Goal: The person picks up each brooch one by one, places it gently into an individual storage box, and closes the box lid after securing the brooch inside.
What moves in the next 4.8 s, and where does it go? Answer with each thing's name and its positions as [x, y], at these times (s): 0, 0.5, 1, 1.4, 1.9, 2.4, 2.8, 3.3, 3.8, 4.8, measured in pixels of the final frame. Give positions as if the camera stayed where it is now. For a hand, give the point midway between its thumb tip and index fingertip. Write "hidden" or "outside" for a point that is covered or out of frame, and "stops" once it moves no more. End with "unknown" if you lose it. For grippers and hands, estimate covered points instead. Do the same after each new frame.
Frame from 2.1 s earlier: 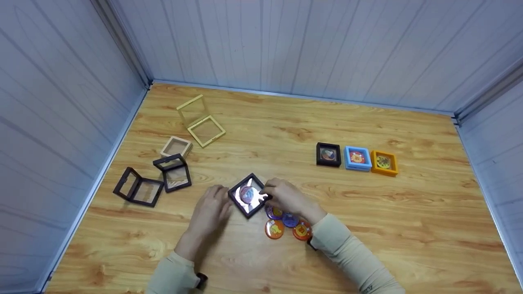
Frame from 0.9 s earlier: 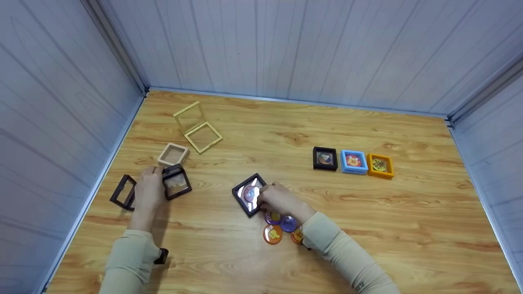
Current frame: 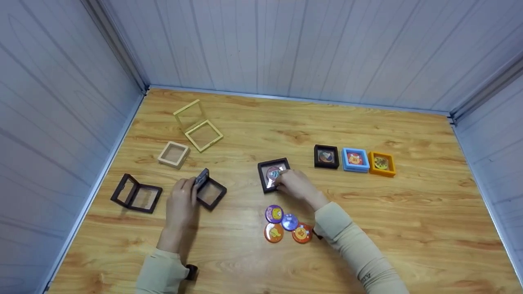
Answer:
large black display box with red brooch: [275, 175] [284, 168] [289, 163] [293, 159] stops
small black hinged display box: [209, 190] [228, 201] [237, 209] [242, 212] [243, 215] stops
left hand: [193, 180] [212, 191] [222, 199] [226, 204] [230, 207] [233, 207] stops
right hand: [273, 186] [281, 179] [286, 173] [289, 168] [291, 165] [289, 164] [280, 177] [273, 204] [269, 213] [268, 214]

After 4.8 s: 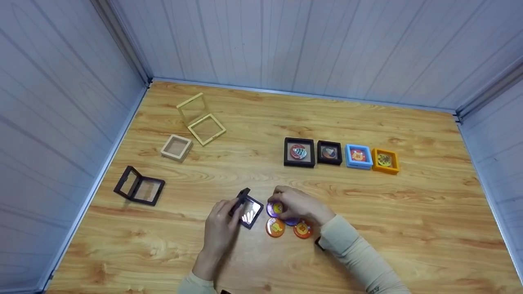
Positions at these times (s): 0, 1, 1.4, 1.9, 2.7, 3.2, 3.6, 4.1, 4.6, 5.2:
purple and yellow round brooch: [275, 209] [255, 206] [251, 208] stops
left hand: [237, 202] [237, 202] [237, 202] [237, 202] [237, 202] [239, 203] [244, 207] [252, 216] [252, 219] [247, 210]
right hand: [270, 209] [250, 206] [244, 208] [243, 209] [253, 203] stops

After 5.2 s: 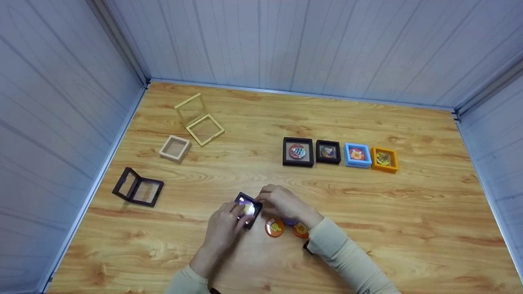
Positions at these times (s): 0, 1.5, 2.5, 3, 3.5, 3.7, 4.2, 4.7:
small black hinged display box: [246, 210] [256, 197] [286, 184] [296, 184] [307, 185] [313, 185] [327, 187] [344, 188]
purple and yellow round brooch: [247, 208] [257, 196] [288, 185] [298, 184] [308, 185] [314, 186] [328, 186] [344, 188]
pale yellow hinged display box: [200, 123] [201, 122] [206, 126] [208, 128] [224, 140] [228, 145] [241, 161] [252, 174]
left hand: [245, 210] [181, 110] unknown
right hand: [255, 205] [260, 205] [287, 194] [298, 193] [308, 194] [313, 195] [327, 196] [343, 197]

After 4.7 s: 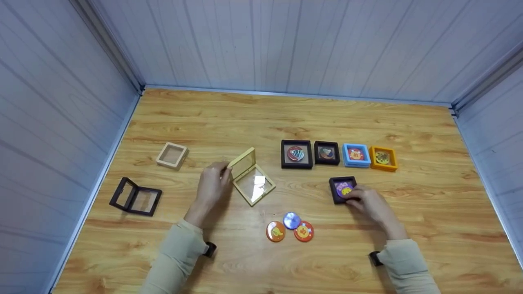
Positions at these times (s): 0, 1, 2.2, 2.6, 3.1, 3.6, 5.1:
small black hinged display box: [344, 189] [374, 189] [387, 188] stops
purple and yellow round brooch: [344, 189] [375, 189] [388, 188] stops
pale yellow hinged display box: [251, 180] [263, 191] stops
left hand: [228, 165] [239, 177] stops
right hand: [343, 198] [372, 198] [378, 191] [357, 190] [324, 202] [301, 214] [284, 222]

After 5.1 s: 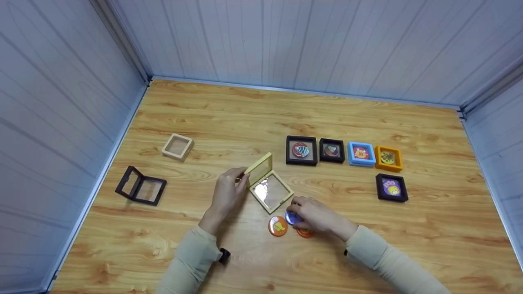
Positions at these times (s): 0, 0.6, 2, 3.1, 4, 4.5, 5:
blue round brooch: [293, 216] [292, 214] [269, 190] stops
left hand: [246, 171] [246, 171] [247, 171] [247, 172] [257, 187] [266, 201] [270, 207]
right hand: [287, 217] [286, 214] [262, 187] [281, 190] stops

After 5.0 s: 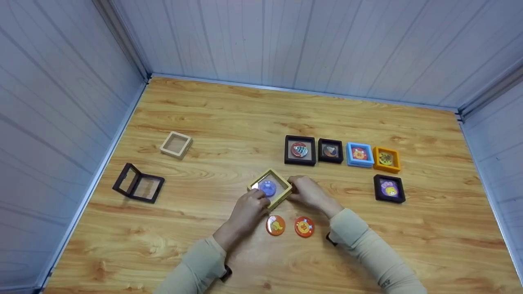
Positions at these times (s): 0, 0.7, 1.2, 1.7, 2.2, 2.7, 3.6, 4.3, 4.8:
pale yellow hinged display box: [270, 190] [270, 190] [270, 190] [269, 190] [277, 189] [289, 188] [312, 191] [326, 193] [337, 194]
blue round brooch: [268, 189] [268, 189] [268, 189] [269, 188] [277, 187] [289, 187] [312, 189] [325, 193] [337, 192]
small black hinged display box: [140, 185] [140, 185] [140, 185] [140, 185] [140, 185] [141, 185] [145, 186] [172, 184] [202, 185]
left hand: [268, 206] [266, 207] [255, 195] [210, 177] [155, 165] [124, 167] [121, 178] [152, 175] [184, 174]
right hand: [282, 192] [283, 191] [279, 191] [275, 198] [284, 198] [295, 198] [316, 202] [328, 206] [340, 206]

